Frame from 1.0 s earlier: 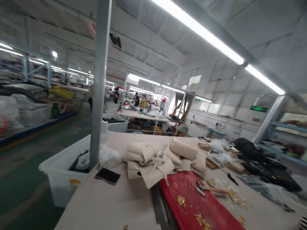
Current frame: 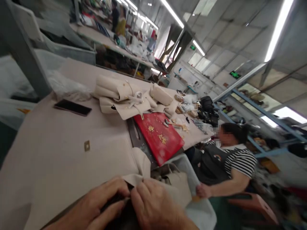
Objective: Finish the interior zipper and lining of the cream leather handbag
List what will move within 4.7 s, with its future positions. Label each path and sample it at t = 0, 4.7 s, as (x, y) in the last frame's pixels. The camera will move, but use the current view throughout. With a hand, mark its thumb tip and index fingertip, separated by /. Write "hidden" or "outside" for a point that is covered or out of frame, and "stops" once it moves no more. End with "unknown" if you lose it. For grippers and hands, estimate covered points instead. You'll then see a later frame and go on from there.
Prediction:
cream leather handbag: (96, 187) (90, 198)
right hand: (134, 199)/(134, 202) outside

